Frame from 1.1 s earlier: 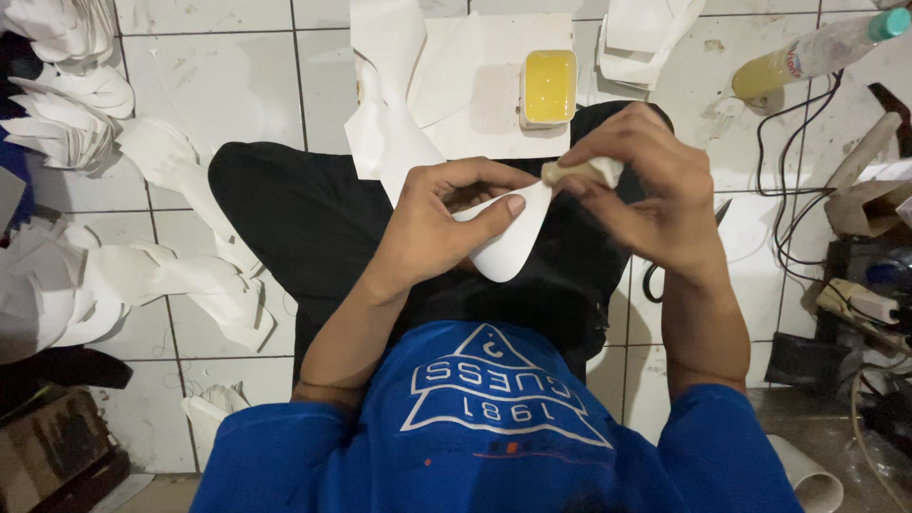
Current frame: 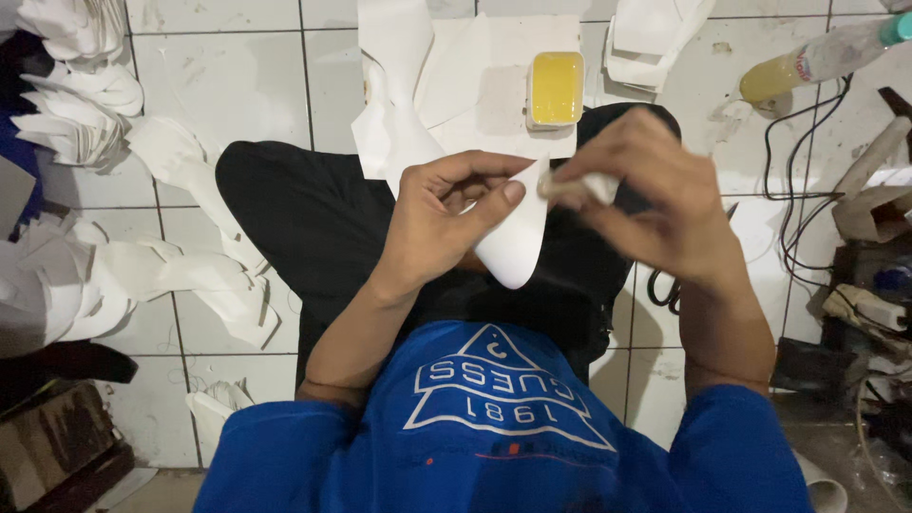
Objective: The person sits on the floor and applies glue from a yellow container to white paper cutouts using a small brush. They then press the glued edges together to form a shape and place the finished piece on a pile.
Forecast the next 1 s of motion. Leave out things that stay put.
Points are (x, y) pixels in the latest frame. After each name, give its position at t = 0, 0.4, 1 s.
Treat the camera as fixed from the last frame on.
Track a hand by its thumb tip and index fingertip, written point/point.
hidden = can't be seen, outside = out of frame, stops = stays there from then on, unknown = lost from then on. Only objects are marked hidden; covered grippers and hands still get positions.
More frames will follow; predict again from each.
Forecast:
white paper cutout: (513, 232) (511, 216) (488, 196)
small glue brush: (579, 187) (567, 208) (628, 186)
left hand: (521, 192)/(531, 167) (508, 175)/(513, 152) (479, 151)/(485, 131)
right hand: (556, 199)/(559, 176) (552, 220)/(546, 195) (608, 196)/(617, 172)

